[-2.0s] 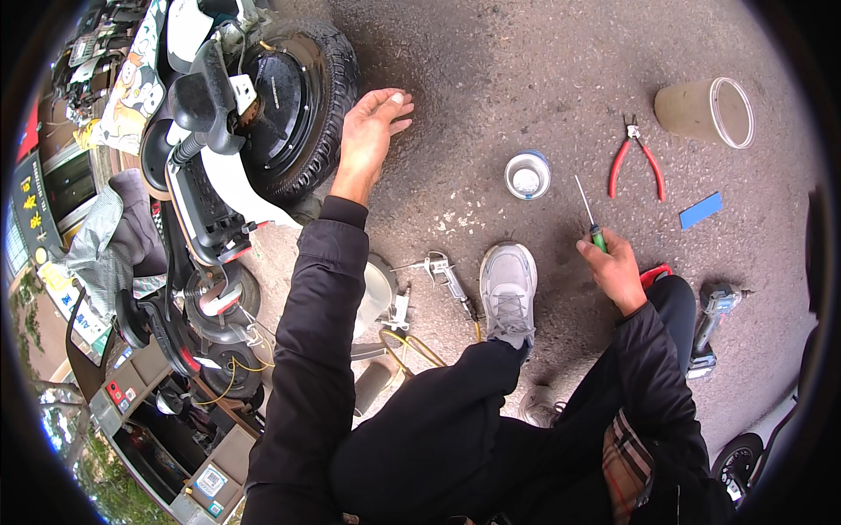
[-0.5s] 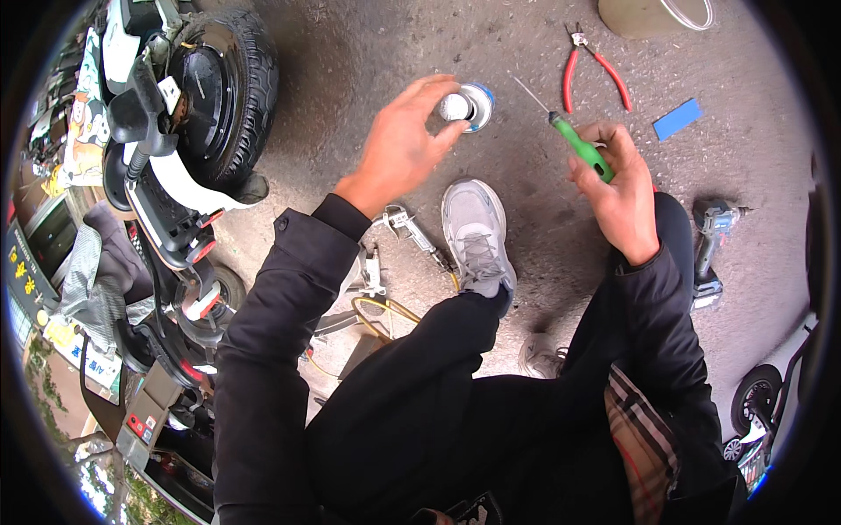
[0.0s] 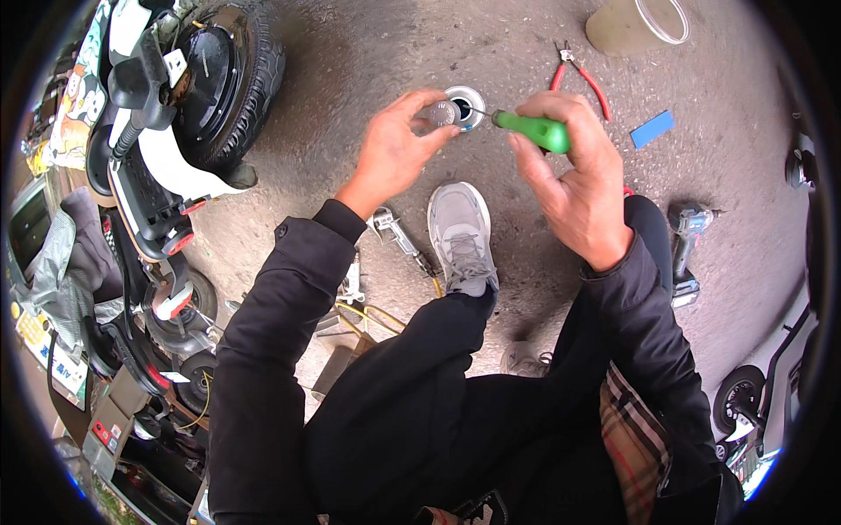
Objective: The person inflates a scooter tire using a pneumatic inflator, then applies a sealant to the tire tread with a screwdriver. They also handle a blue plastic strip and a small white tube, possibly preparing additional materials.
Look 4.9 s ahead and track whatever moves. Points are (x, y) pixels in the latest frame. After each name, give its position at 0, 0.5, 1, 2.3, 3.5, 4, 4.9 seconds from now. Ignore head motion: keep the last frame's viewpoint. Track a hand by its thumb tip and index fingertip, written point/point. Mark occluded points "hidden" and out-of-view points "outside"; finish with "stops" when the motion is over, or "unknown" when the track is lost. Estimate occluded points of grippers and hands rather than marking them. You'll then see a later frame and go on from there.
green-handled screwdriver: (513, 122) (485, 113) (548, 154) (601, 136) (337, 85) (332, 89) (324, 89)
small metal sealant can with blue label: (464, 108) (464, 108) (464, 108) (475, 105) (376, 154) stops
round silver can cap: (444, 113) (457, 118) (463, 122) (466, 107) (368, 179) stops
left hand: (454, 132)/(446, 97) (465, 142)/(452, 105) (475, 142)/(468, 104) (475, 125)/(468, 87) (253, 132)/(274, 141) (231, 123)/(276, 124) (233, 122)/(260, 114)
right hand: (520, 145)/(530, 119) (485, 124)/(489, 102) (564, 179)/(572, 157) (630, 172)/(616, 153) (357, 95)/(356, 91) (352, 96)/(351, 96) (334, 101)/(333, 110)

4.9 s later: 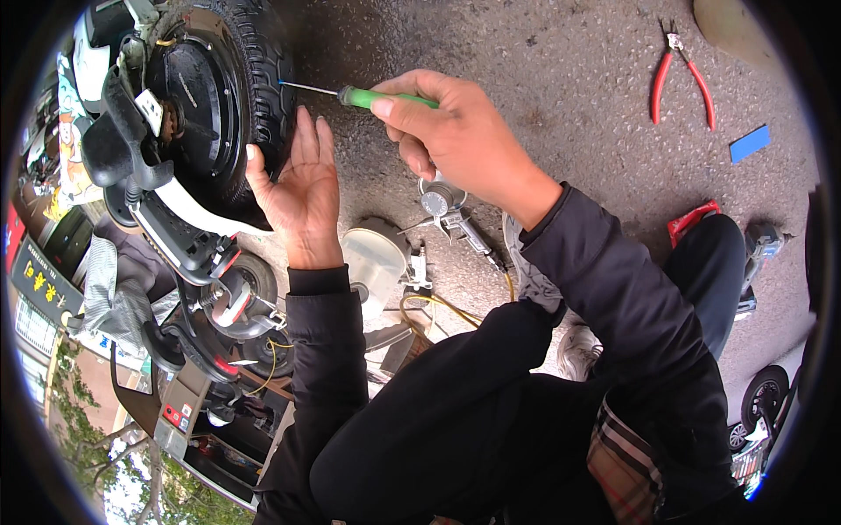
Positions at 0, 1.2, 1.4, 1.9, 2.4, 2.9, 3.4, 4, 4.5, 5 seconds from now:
green-handled screwdriver: (357, 97) (340, 120) (313, 106) (312, 99) (452, 167) (573, 186) (567, 220) (445, 222) (508, 226) (529, 240)
round silver can cap: (435, 202) (435, 202) (435, 202) (435, 202) (435, 202) (435, 202) (435, 201) (422, 214) (445, 207) (432, 207)
left hand: (248, 148)/(281, 118) (249, 154)/(286, 121) (248, 155)/(286, 121) (249, 149)/(294, 115) (251, 155)/(285, 120) (266, 147)/(322, 115) (449, 204)/(428, 171) (438, 209)/(420, 178) (459, 205)/(441, 169) (446, 200)/(427, 169)
right hand: (375, 117)/(375, 121) (345, 126)/(352, 121) (337, 133)/(333, 104) (332, 114)/(334, 93) (477, 169)/(452, 191) (599, 214)/(574, 195) (587, 251)/(590, 227) (450, 224)/(449, 201) (509, 244)/(513, 221) (543, 267)/(539, 243)

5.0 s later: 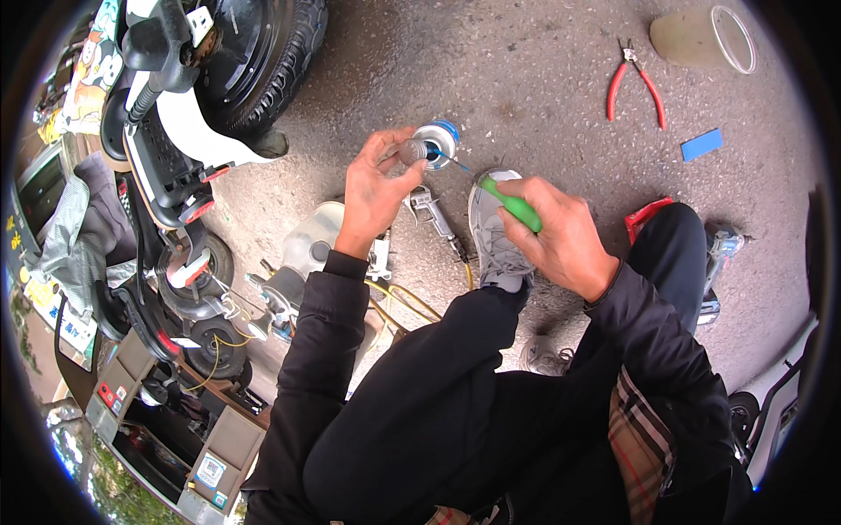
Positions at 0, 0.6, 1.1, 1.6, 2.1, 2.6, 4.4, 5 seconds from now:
green-handled screwdriver: (495, 189) (491, 194) (484, 187) (494, 186) (522, 129) (396, 37) (334, 41) (336, 41)
left hand: (422, 166)/(410, 137) (416, 165)/(404, 139) (414, 164)/(402, 139) (413, 165)/(403, 139) (426, 171)/(415, 144) (358, 115)/(351, 109) (258, 92)/(295, 84) (259, 93)/(294, 84)
right hand: (508, 218)/(504, 191) (506, 224)/(499, 197) (505, 218)/(497, 191) (510, 219)/(505, 190) (546, 165)/(548, 139) (410, 55)/(409, 42) (349, 52)/(350, 42) (363, 70)/(358, 44)

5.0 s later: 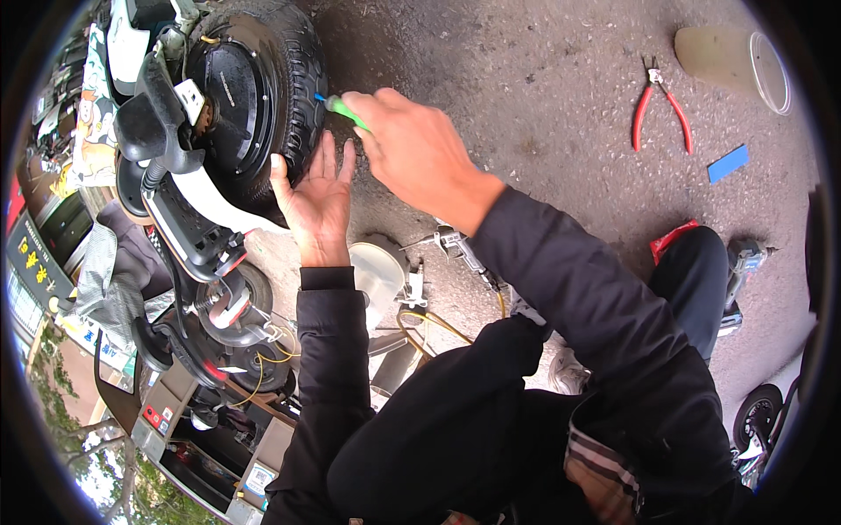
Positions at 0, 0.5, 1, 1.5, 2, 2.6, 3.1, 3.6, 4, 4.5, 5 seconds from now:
green-handled screwdriver: (340, 106) (375, 126) (424, 133) (387, 125) (515, 191) (508, 243) (519, 237) (522, 257) (514, 251) (513, 246) (525, 249)
small metal sealant can with blue label: (457, 191) (457, 191) (457, 191) (457, 191) (457, 191) (457, 191) (477, 198) (466, 198) stops
round silver can cap: (442, 214) (442, 214) (442, 214) (442, 214) (442, 214) (431, 226) (483, 246) (444, 229) stops
left hand: (271, 157)/(306, 135) (273, 158)/(306, 137) (273, 157)/(309, 134) (269, 156)/(307, 132) (456, 232)/(441, 188) (449, 221)/(433, 194) (497, 242)/(483, 207) (459, 225)/(442, 197) stops
right hand: (375, 135)/(364, 105) (414, 161)/(399, 126) (440, 166)/(446, 153) (403, 146)/(404, 130) (536, 220)/(539, 194) (519, 259)/(519, 246) (521, 247)/(524, 226) (532, 275)/(538, 262) (528, 272)/(529, 258) (527, 267)/(526, 251) (539, 270)/(541, 253)

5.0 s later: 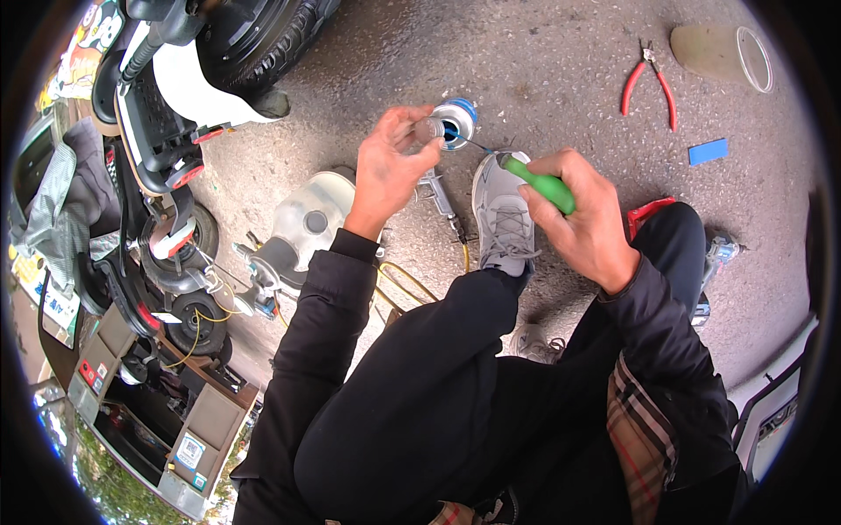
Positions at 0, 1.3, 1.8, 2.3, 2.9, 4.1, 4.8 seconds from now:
green-handled screwdriver: (516, 167) (467, 20) (403, 11) (361, 1) (355, 4) (415, 42) (390, 35)
left hand: (440, 143)/(425, 116) (452, 158)/(442, 119) (259, 50)/(317, 56) (269, 42)/(312, 42) stops
right hand: (529, 193)/(533, 172) (484, 45)/(481, 31) (417, 34)/(417, 13) (373, 34)/(369, 2) outside/(356, 36) (436, 71)/(433, 70) (396, 51)/(403, 48)

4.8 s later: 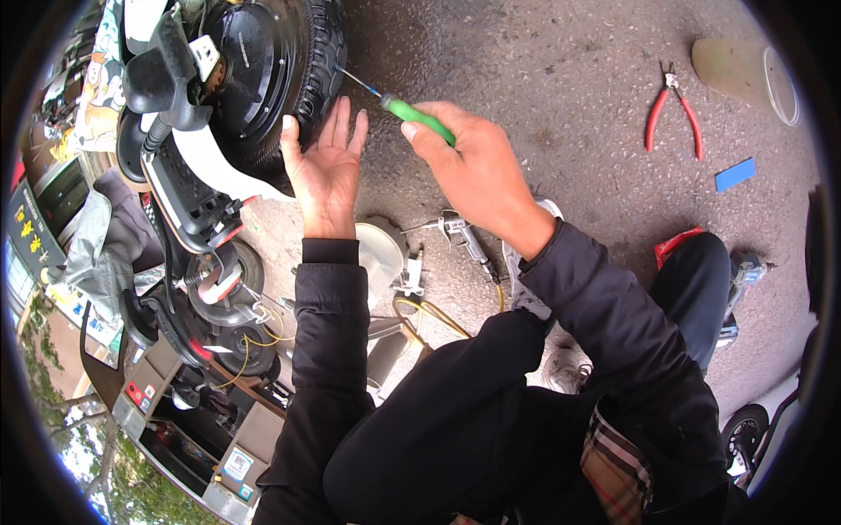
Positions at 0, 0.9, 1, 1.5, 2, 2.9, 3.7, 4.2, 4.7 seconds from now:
green-handled screwdriver: (399, 108) (400, 96) (400, 95) (402, 97) (404, 99) (351, 73) (371, 82) (358, 78) (361, 81)
right hand: (408, 130)/(416, 116) (419, 110)/(415, 117) (415, 109)/(414, 113) (418, 109)/(417, 113) (418, 112)/(417, 116) (368, 96)/(365, 74) (387, 105)/(387, 81) (368, 103)/(381, 84) (369, 99)/(382, 82)

